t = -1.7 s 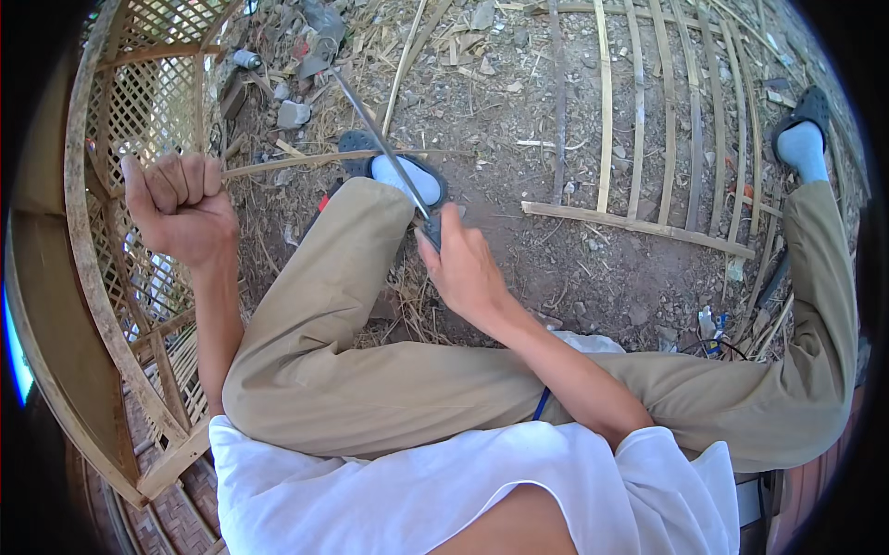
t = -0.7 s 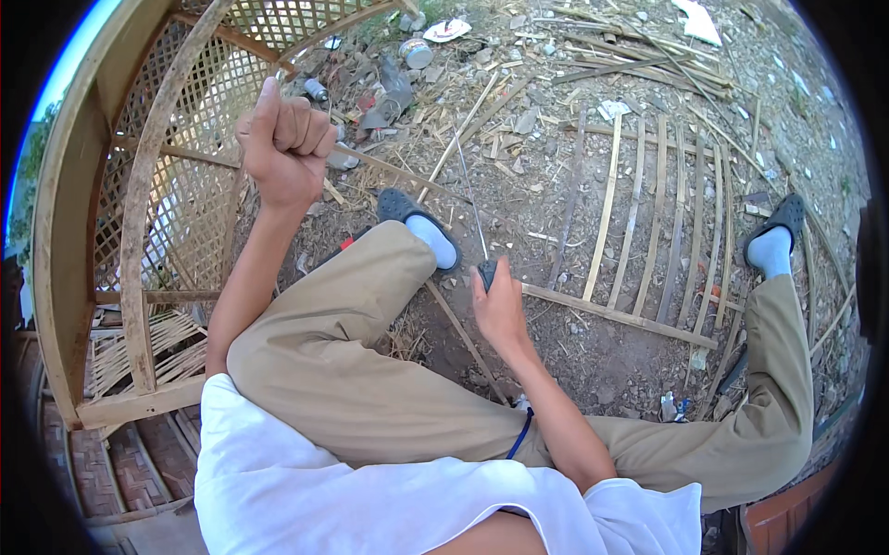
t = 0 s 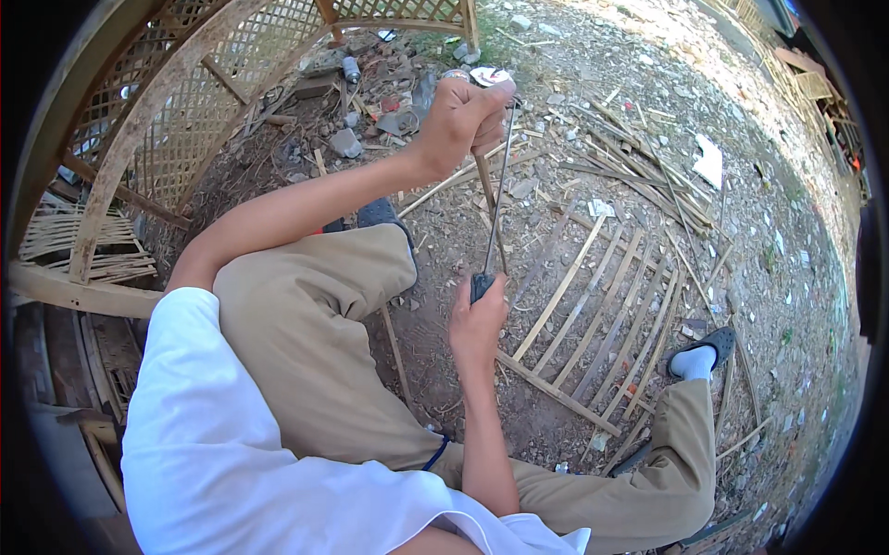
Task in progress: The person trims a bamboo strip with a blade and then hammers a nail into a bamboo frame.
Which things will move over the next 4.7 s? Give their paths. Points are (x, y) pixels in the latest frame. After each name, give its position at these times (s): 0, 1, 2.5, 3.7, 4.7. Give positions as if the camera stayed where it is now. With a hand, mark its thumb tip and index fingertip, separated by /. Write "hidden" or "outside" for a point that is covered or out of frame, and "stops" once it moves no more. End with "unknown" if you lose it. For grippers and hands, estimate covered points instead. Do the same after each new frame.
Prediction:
machete with dark handle: (493, 229) (483, 257) (479, 270) (473, 278) (467, 280)
flat bamboo strip: (488, 187) (486, 191) (454, 173) (447, 155) (464, 142)
left hand: (509, 84)/(458, 126) (499, 68)/(483, 117) (424, 50)/(410, 83) (430, 21)/(398, 57) outside/(385, 5)
right hand: (467, 277)/(477, 288) (458, 285)/(469, 294) (462, 312)/(477, 313) (459, 324)/(473, 323) (453, 321)/(467, 322)

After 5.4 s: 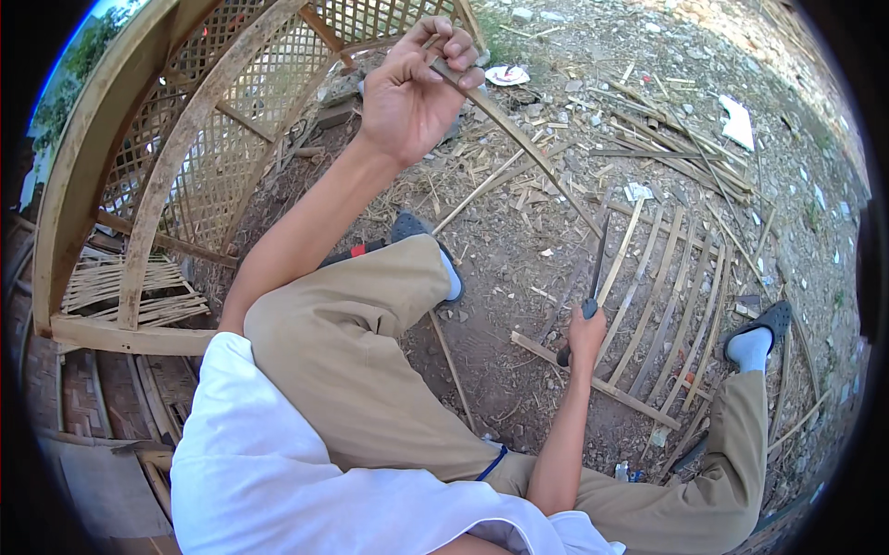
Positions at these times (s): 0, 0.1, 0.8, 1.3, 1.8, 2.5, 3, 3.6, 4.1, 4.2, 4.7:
machete with dark handle: (596, 277) (608, 281) (598, 258) (594, 219) (693, 255) (706, 274) (549, 254) (504, 232) stops
flat bamboo strip: (525, 142) (534, 130) (507, 157) (564, 226) (619, 299) (649, 303) (542, 151) (561, 198) (562, 173) (572, 169) (636, 286)
left hand: (429, 78)/(440, 34) (440, 70)/(446, 23) (496, 63)/(506, 49) (577, 115)/(586, 101) (555, 220)/(556, 223) (553, 302)/(525, 334) (495, 191)/(479, 217) (499, 221)/(475, 238) (510, 194)/(487, 216) (512, 195)/(487, 216) (522, 241)/(489, 244)
right hand: (576, 306)/(581, 312) (584, 307)/(588, 313) (582, 297)/(590, 302) (542, 270)/(571, 263) (651, 279)/(658, 279) (668, 309)/(674, 294) (540, 302)/(556, 299) (509, 331)/(517, 319) (727, 395)/(741, 377) (786, 428)/(798, 404) (730, 374)/(732, 343)

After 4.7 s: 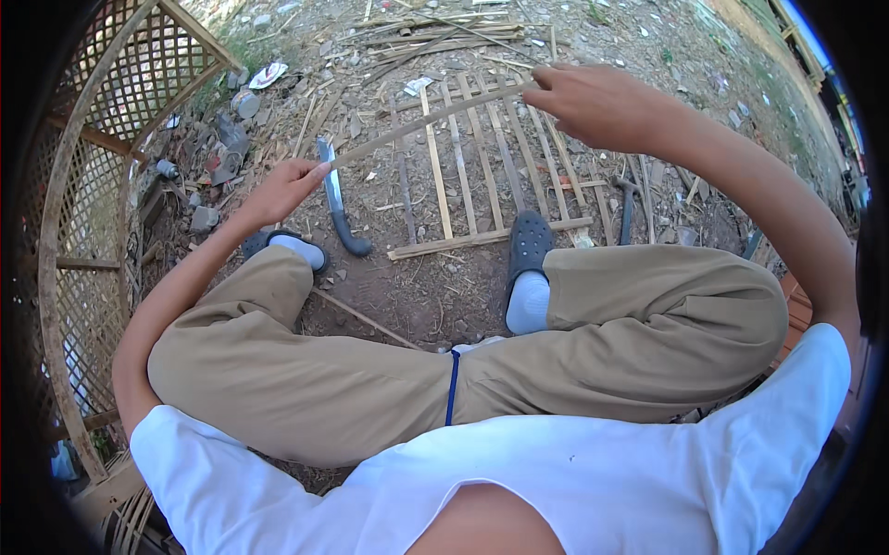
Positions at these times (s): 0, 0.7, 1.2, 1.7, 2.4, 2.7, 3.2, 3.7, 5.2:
flat bamboo strip: (428, 119) (456, 115) (450, 97) (456, 96) (464, 94) (465, 95) (460, 95) stops
left hand: (325, 164)/(305, 189) (372, 142)/(382, 127) (382, 121)/(385, 112) (380, 121)/(381, 112) (375, 121)/(377, 114) stops
right hand: (565, 118)/(543, 96) (536, 115)/(532, 108) (526, 83)/(520, 75) (536, 85)/(534, 74) (537, 84)/(535, 75) (541, 89)/(537, 78) (548, 85)/(540, 78) (547, 84)/(538, 78) (524, 100)/(535, 80)

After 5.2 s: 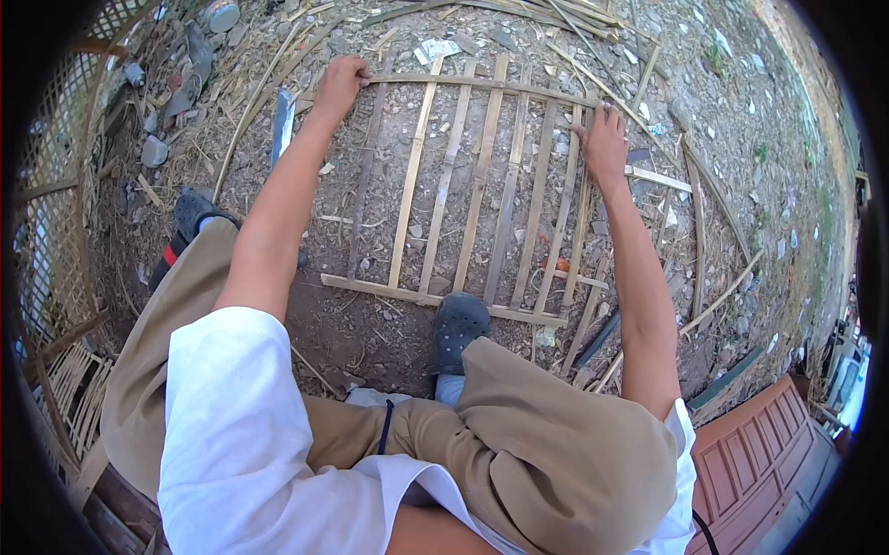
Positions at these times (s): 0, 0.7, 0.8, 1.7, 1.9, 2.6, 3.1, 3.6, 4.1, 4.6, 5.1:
machete with dark handle: (282, 135) (282, 135) (282, 135) (282, 135) (282, 135) (282, 135) (282, 135) (282, 135) (282, 135) (282, 135) (278, 191)
flat bamboo strip: (482, 83) (476, 81) (477, 82) (483, 83) (493, 85) (491, 85) (473, 83) (477, 84) (460, 83) (483, 81) (457, 76)
left hand: (360, 77)/(365, 75) (374, 101)/(377, 82) (374, 103)/(379, 80) (441, 87)/(402, 73) (449, 85)/(405, 67) (437, 92)/(396, 69) (542, 127)/(554, 86) (535, 129)/(551, 89) (548, 139)/(559, 97) (560, 142)/(573, 100) (563, 131)/(567, 95)
right hand: (572, 125)/(600, 106) (570, 124)/(599, 108) (569, 123)/(599, 108) (572, 124)/(592, 99) (572, 125)/(594, 100) (572, 127)/(572, 102) (570, 126)/(570, 101) (617, 170)/(621, 161) (565, 100)/(562, 90) (346, 16)/(343, 14) (293, 157)/(283, 164)

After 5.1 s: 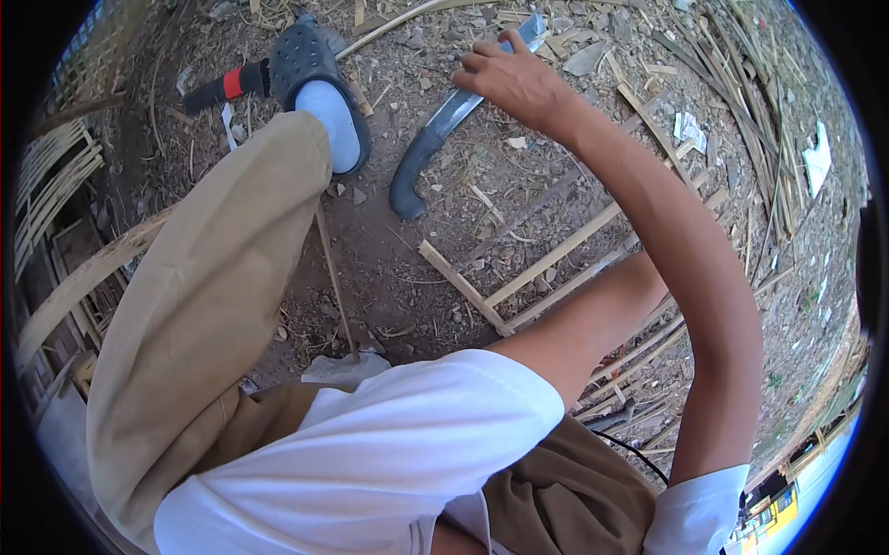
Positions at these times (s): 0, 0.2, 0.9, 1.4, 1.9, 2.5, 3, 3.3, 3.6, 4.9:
machete with dark handle: (449, 117) (481, 132) (510, 106) (638, 44) stops
flat bamboo strip: (667, 146) (669, 150) hidden hidden (681, 166) (679, 165) (675, 156) (679, 167) (677, 163) (688, 190)
left hand: (698, 276)/(725, 255) (698, 277)/(722, 258) (704, 265)/(725, 248) (709, 263)/(725, 251) (713, 271)/(724, 260) (712, 272)/(718, 264) (707, 270)/(718, 260) (705, 272)/(714, 263) (704, 269)/(715, 260) (705, 245)/(716, 246)
right hand: (484, 86)/(465, 82) (504, 105)/(495, 105) (565, 97)/(559, 88) (558, 81)/(552, 70) (552, 130)/(544, 121) (546, 124)/(548, 115) (559, 132)/(552, 122) (568, 141)/(556, 127) (543, 137)/(542, 127) (717, 313)/(716, 306)

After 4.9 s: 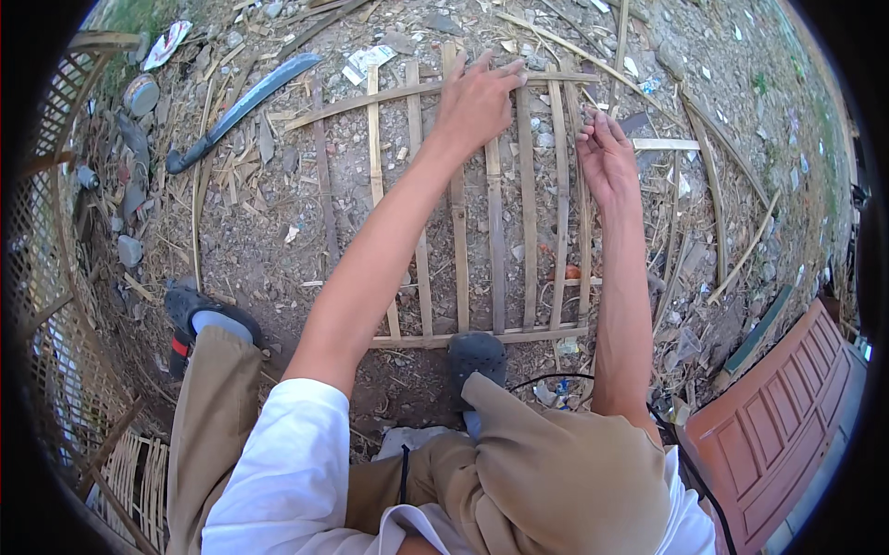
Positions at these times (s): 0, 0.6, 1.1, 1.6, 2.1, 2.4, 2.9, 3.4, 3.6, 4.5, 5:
flat bamboo strip: (431, 87) (443, 88) (448, 88) (445, 89) (444, 89) (443, 88) (448, 89) (447, 88) (446, 89) (448, 87) (453, 86)
hammer with dark handle: (636, 309) (636, 309) (636, 309) (636, 309) (636, 309) (636, 309) (636, 309) (636, 309) (636, 309) (641, 311) (643, 228)
small nail: (597, 112) (583, 76) (575, 75) (572, 82) (572, 79) stops
left hand: (502, 93)/(518, 78) (559, 75)/(554, 70) (563, 79)/(568, 68) (568, 82)/(578, 76) (567, 79)/(574, 68) (563, 78)/(565, 67) (572, 80)/(573, 70) (570, 84)/(571, 74) (572, 82)/(575, 71) (570, 79)/(572, 67) (573, 78)/(573, 65)
right hand: (598, 115)/(593, 111) (588, 79)/(594, 67) (582, 78)/(591, 53) (583, 77)/(594, 39) (573, 83)/(598, 66) (571, 81)/(597, 70) (587, 92)/(602, 76) (689, 235)/(688, 221) (647, 358)/(650, 366) (621, 341)/(616, 335) (625, 260)/(625, 265)

